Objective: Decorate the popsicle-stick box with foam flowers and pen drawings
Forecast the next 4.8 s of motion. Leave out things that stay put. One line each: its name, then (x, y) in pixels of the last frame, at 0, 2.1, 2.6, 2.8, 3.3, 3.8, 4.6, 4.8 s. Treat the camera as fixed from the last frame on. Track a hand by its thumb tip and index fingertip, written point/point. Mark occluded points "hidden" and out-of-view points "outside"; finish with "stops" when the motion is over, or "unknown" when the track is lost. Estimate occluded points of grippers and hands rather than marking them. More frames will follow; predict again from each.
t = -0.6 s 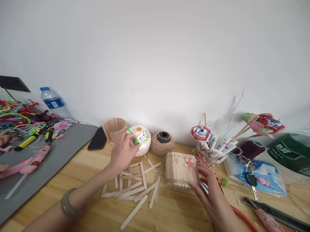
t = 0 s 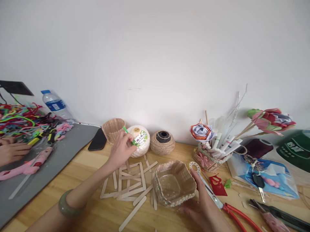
popsicle-stick box with flower decorations: (174, 184) hidden (176, 181) (177, 181) (176, 181) (173, 183) (190, 181) (191, 182)
left hand: (132, 147)/(131, 143) (127, 144)/(131, 142) (134, 147)/(133, 141) (134, 148)/(133, 142) (129, 148)/(131, 144) (145, 175)/(146, 168) (191, 209)/(182, 162) (191, 197)/(185, 168)

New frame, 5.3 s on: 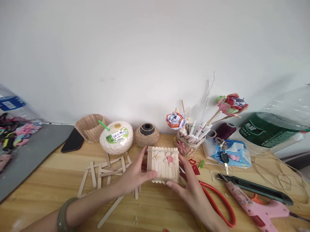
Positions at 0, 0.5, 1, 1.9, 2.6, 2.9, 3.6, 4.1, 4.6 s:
left hand: (159, 172)/(151, 147) (161, 181)/(145, 145) (161, 182)/(143, 147) (160, 182)/(143, 147) (159, 180)/(142, 147) (159, 179)/(142, 146) (156, 183)/(147, 143) (141, 178)/(143, 156) (140, 171)/(139, 185)
right hand: (168, 178)/(175, 154) (172, 174)/(175, 170) (170, 173)/(171, 180) (168, 175)/(171, 179) (178, 175)/(178, 183) (216, 160)/(217, 168) (184, 166)/(178, 159) (179, 169)/(176, 159) (192, 169)/(190, 180)

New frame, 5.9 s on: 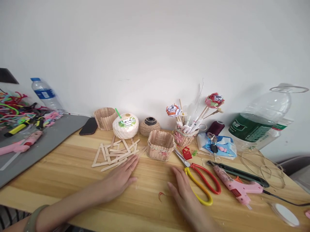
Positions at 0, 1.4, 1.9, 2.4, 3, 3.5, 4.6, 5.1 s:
left hand: (136, 177)/(139, 159) (129, 171)/(138, 171) (136, 188)/(140, 167) (184, 219)/(186, 187) (139, 148)/(145, 148) (140, 145)/(142, 144) (158, 163)/(154, 133) (160, 152)/(161, 143)
right hand: (170, 182)/(169, 169) (127, 224)/(130, 181) (162, 213)/(157, 183) unknown

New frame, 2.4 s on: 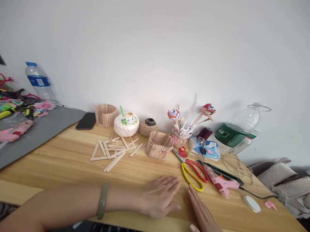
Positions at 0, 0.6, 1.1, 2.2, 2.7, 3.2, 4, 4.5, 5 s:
popsicle-stick box with flower decorations: (159, 145) (159, 145) (159, 145) (157, 146) (163, 145) (162, 148) (161, 151) (160, 153) (158, 152)
left hand: (180, 207)/(180, 181) (143, 145)/(147, 146) (141, 143)/(142, 142) (157, 160)/(153, 133) (161, 150)/(161, 142) (162, 147)/(159, 138) (164, 152)/(162, 141) (163, 152)/(158, 142) (158, 149)/(154, 142)

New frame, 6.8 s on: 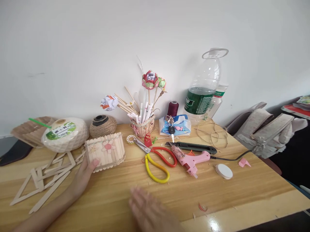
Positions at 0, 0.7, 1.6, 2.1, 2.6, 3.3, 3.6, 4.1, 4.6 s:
popsicle-stick box with flower decorations: (105, 152) (105, 152) (69, 138) (62, 139) (85, 148) (107, 149) (112, 139) stops
scissors with red and yellow handles: (155, 159) (155, 159) (155, 159) (155, 159) (155, 159) (161, 163) (207, 179) (229, 202) (234, 218)
left hand: (100, 155)/(98, 144) (99, 155)/(100, 142) (51, 146)/(60, 131) (44, 146)/(57, 133) (76, 151)/(83, 140) (106, 159)/(99, 140) (111, 149)/(99, 134) (164, 157)/(167, 152) (139, 183)/(148, 168)
right hand: outside/(129, 189) outside/(99, 211) (113, 182)/(120, 159) (103, 147)/(115, 134) (114, 202)/(113, 194) (165, 173)/(164, 166) (187, 175)/(192, 179) (218, 193)/(205, 197) (230, 224)/(211, 216)

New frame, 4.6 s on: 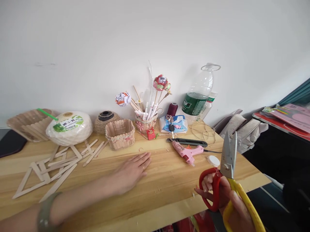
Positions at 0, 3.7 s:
scissors with red and yellow handles: (228, 184) (217, 171)
left hand: (146, 172)/(153, 160) (118, 155)/(118, 156)
right hand: (226, 185)/(212, 185) (199, 161)/(193, 174)

